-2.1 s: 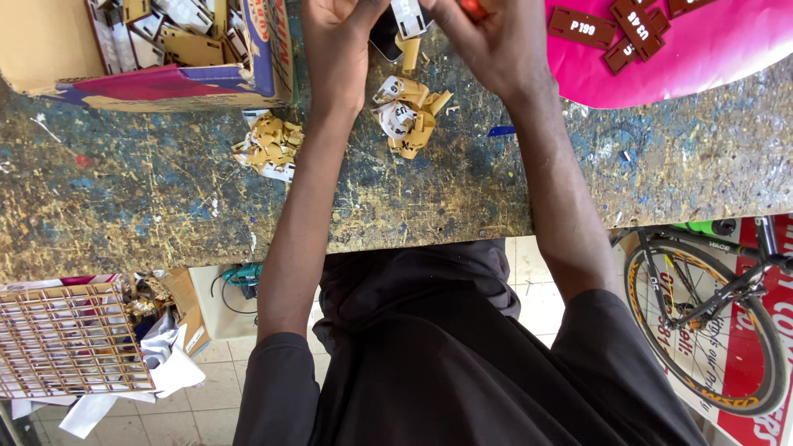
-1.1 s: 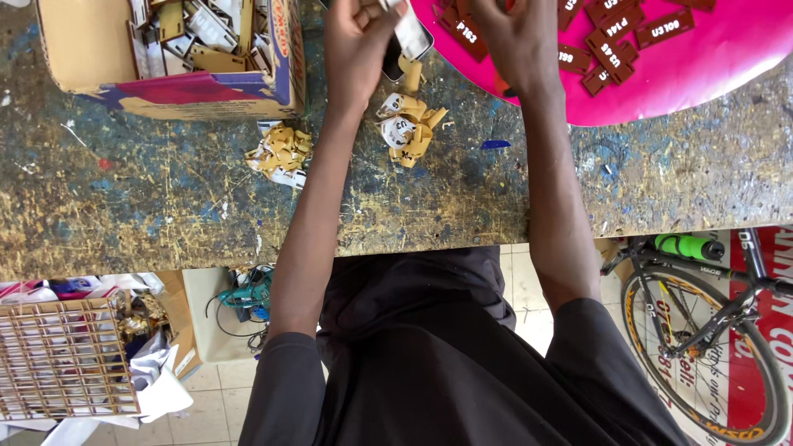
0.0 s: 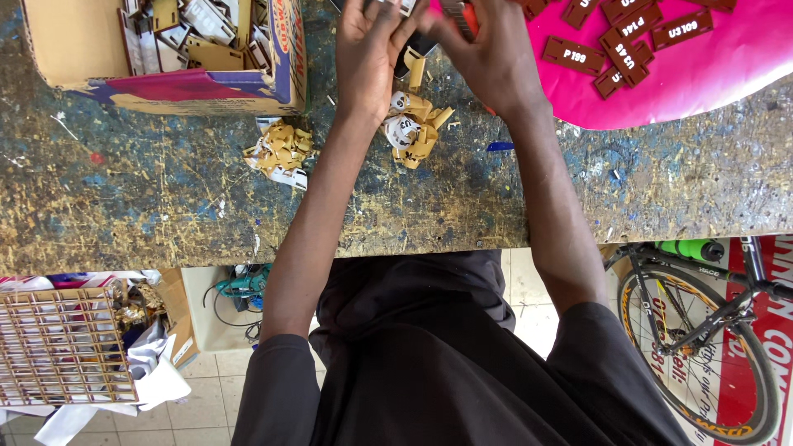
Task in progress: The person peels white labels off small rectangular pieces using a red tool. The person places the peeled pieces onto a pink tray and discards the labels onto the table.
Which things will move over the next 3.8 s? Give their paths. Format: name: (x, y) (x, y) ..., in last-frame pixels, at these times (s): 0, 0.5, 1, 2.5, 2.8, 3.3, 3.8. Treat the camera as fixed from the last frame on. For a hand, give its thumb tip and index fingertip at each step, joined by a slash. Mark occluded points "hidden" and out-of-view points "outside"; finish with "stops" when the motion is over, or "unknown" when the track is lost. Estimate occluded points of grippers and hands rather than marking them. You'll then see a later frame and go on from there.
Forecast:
red utility knife: (472, 43) (471, 62) (473, 64) hidden hidden (470, 33) (474, 78)
small brown rectangular piece: (399, 5) (411, 6) (414, 8) hidden (430, 18) (425, 29) (420, 39)
right hand: (419, 21)/outside (434, 2)/(436, 24) (435, 0)/(444, 32) unknown

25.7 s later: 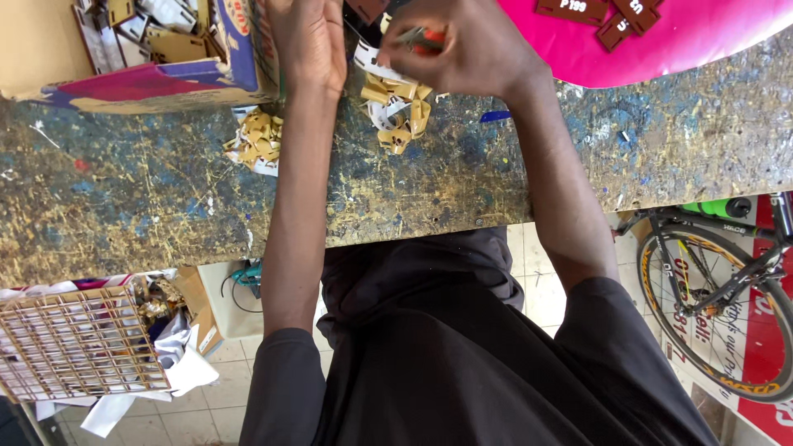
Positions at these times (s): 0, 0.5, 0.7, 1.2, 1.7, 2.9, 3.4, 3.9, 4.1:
red utility knife: (428, 41) (511, 42) (538, 43) outside (439, 61) (475, 303) (499, 350) (478, 36) (437, 61)

